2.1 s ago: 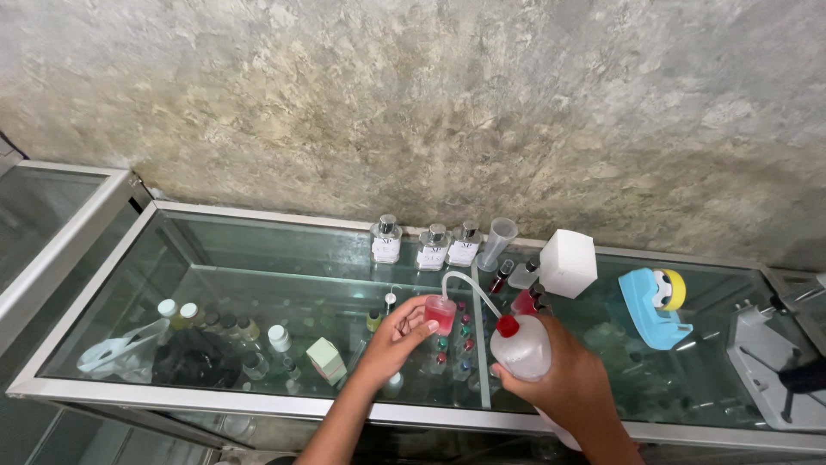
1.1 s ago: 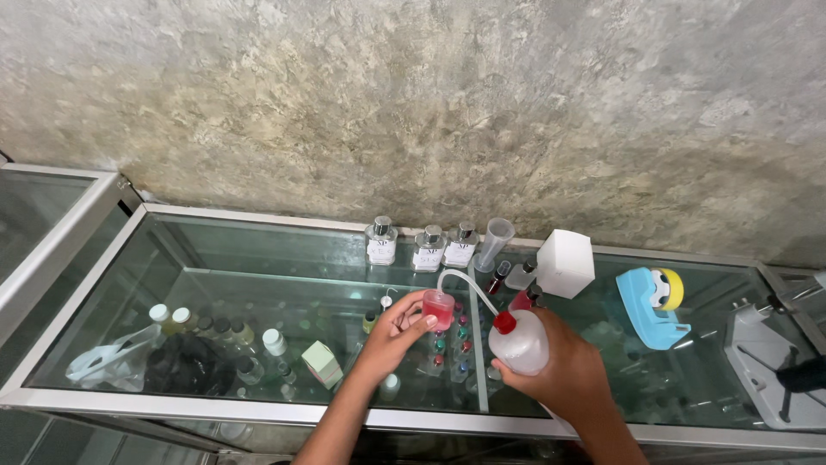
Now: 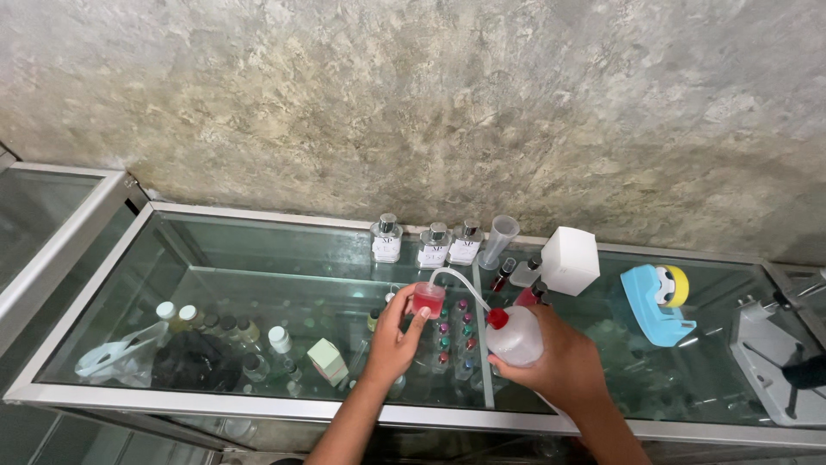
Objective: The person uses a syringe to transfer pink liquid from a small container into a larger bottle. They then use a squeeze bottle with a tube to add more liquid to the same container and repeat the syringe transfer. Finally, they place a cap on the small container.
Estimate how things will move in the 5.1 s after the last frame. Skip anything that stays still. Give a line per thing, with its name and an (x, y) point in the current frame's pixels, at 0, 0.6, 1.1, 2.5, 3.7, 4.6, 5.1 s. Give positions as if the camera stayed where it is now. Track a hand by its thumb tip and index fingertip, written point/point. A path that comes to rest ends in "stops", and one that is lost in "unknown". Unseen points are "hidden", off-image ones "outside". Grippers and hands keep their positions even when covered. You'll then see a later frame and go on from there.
right hand: (492, 364)/(520, 310) (489, 365)/(521, 312) (491, 367)/(526, 317) (493, 368)/(533, 326) (496, 368)/(532, 324) (498, 369)/(536, 321) (500, 369)/(539, 324)

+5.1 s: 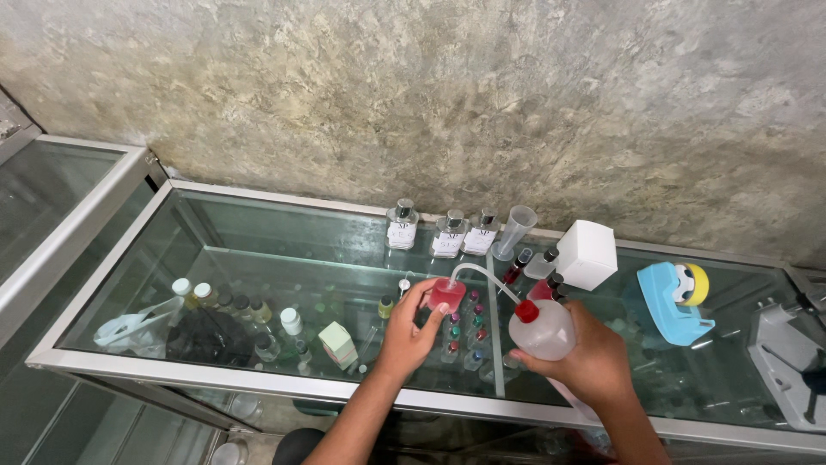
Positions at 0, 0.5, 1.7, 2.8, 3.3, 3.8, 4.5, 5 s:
small glass bottle of pink liquid: (447, 296) (455, 298) (463, 296) (459, 306) (471, 305) (470, 314) (481, 325) (482, 321)
squeeze bottle with red cap and tube: (546, 338) (548, 340) (559, 344) (561, 348) (575, 358) (601, 332) (630, 178) (607, 177)
left hand: (446, 305)/(445, 282) (453, 308)/(452, 286) (488, 296)/(476, 288) (472, 291)/(478, 285) (484, 307)/(483, 297) (478, 320)/(483, 304) (487, 331)/(493, 318) (490, 328)/(494, 314)
right hand: (514, 358)/(555, 315) (518, 357)/(555, 312) (526, 364)/(563, 320) (526, 367)/(566, 327) (542, 365)/(575, 323) (584, 327)/(612, 286) (627, 155)/(659, 133) (601, 158)/(625, 137)

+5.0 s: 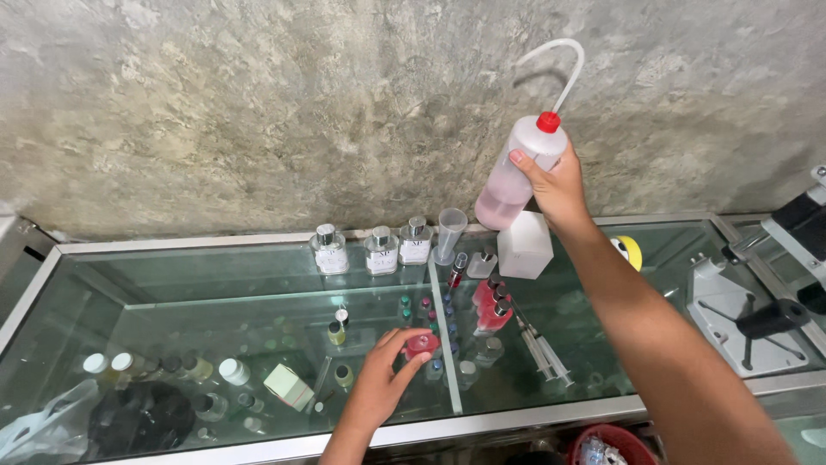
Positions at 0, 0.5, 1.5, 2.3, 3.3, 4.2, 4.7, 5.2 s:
squeeze bottle with red cap and tube: (520, 173) (507, 176) (495, 211) stops
left hand: (428, 353)/(433, 334) (427, 353)/(431, 333) (427, 356)/(431, 337) (417, 382)/(400, 330) (358, 397)/(363, 378) (356, 397)/(362, 383) (356, 395)/(365, 383) (358, 390)/(365, 379)
right hand: (513, 152)/(534, 126) (499, 154)/(518, 129) (489, 202)/(501, 170) (426, 378)/(436, 329) (424, 380)/(436, 336) (431, 384)/(441, 335) (563, 363)/(563, 351) (574, 372)/(583, 365)

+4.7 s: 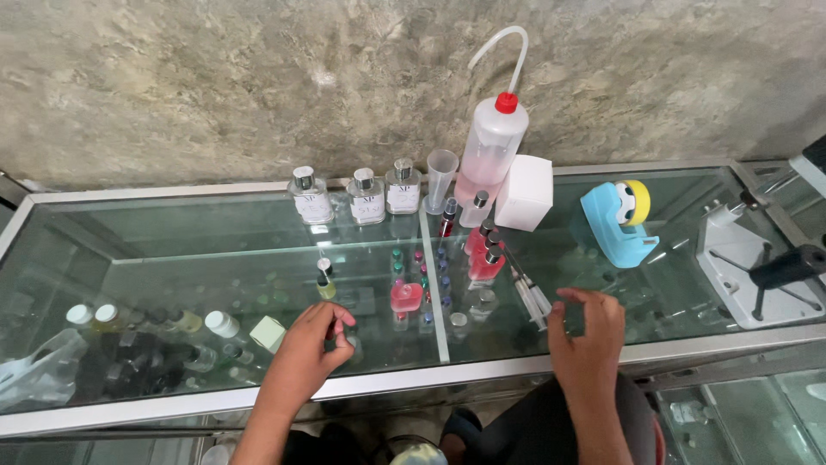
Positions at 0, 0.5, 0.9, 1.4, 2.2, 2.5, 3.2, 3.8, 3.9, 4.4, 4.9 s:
small glass bottle of pink liquid: (405, 297) (405, 297) (405, 297) (405, 297) (407, 295) (409, 292) (401, 274) stops
clear syringe with needle: (539, 297) (567, 300) (647, 308) (506, 322) (455, 311) (456, 312) (440, 174) (427, 184) (421, 184) stops
left hand: (342, 340)/(350, 329) (343, 336)/(351, 325) (345, 336)/(353, 325) (345, 334)/(351, 324) (413, 318)/(408, 281) (417, 304)/(404, 292) (403, 288)/(404, 266) (403, 289)/(398, 271) stops
right hand: (561, 308)/(560, 295) (572, 318)/(582, 311) (665, 312)/(672, 304) (508, 296)/(496, 275) (459, 277)/(442, 283) (457, 284)/(450, 290) (470, 129)/(463, 132) (453, 150)/(441, 159) (436, 158)/(423, 166) (423, 157)/(416, 167) (426, 155)/(407, 157)

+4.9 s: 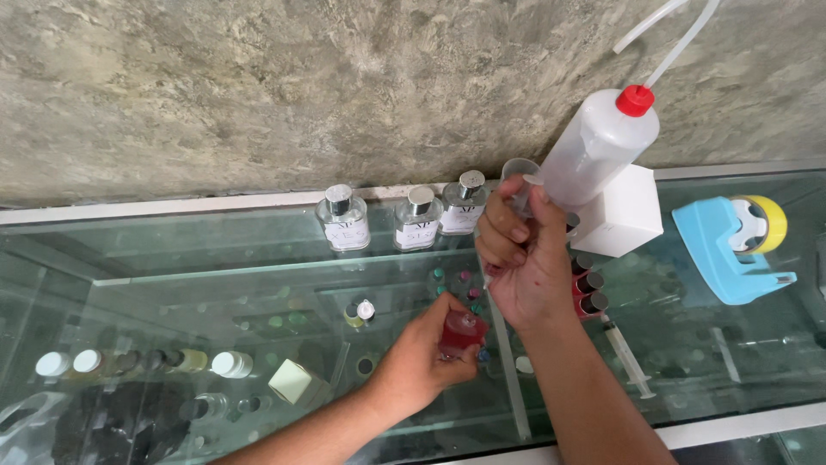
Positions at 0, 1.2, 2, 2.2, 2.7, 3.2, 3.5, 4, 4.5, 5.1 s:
clear syringe with needle: (512, 230) (536, 240) (533, 259) (536, 259) (550, 263) (547, 256) (541, 243) (552, 249) (568, 257) (567, 257)
right hand: (533, 191)/(504, 193) (586, 186)/(503, 188) (589, 192)/(572, 199) (601, 188)/(579, 196) (633, 188)/(594, 194) (633, 189)/(584, 165) (589, 192)/(569, 182) (658, 184)/(572, 246) (694, 190)/(615, 270) (670, 190)/(611, 265)

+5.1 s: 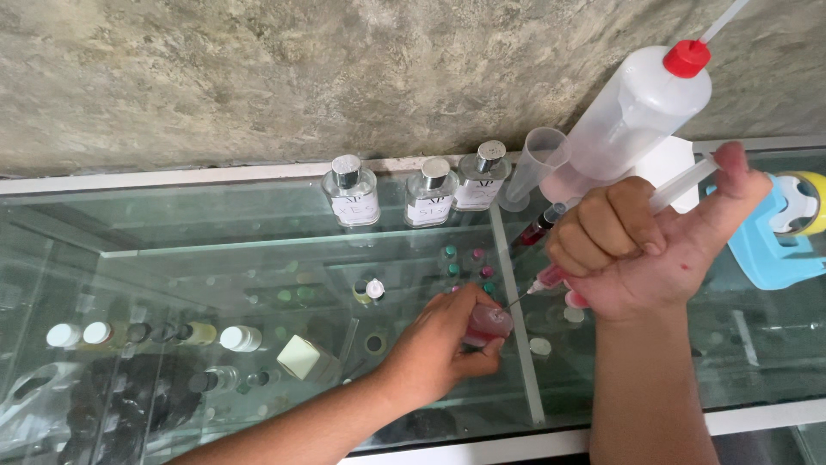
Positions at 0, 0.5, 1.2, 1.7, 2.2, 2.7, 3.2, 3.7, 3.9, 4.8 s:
small glass bottle of pink liquid: (488, 324) (488, 325) (488, 325) (489, 323) (489, 323) (488, 323) (476, 312) (482, 315) stops
clear syringe with needle: (605, 239) (602, 239) (596, 246) (591, 253) (590, 252) (584, 255) (523, 232) (524, 216) (536, 213) (547, 231)
left hand: (497, 350)/(491, 322) (497, 349)/(489, 323) (499, 350)/(491, 323) (498, 348)/(494, 324) (501, 349)/(496, 324) (499, 348)/(495, 323) (495, 329)/(487, 309) (498, 332)/(487, 315) (499, 333)/(487, 318) (499, 338)/(493, 317)
right hand: (741, 161)/(657, 248) (709, 166)/(651, 246) (674, 188)/(650, 227) (655, 202)/(648, 222) (648, 206)/(648, 222) (631, 205)/(642, 222) (554, 203)/(515, 206) (549, 172)/(516, 185) (563, 178)/(527, 191) (578, 179)/(555, 201)

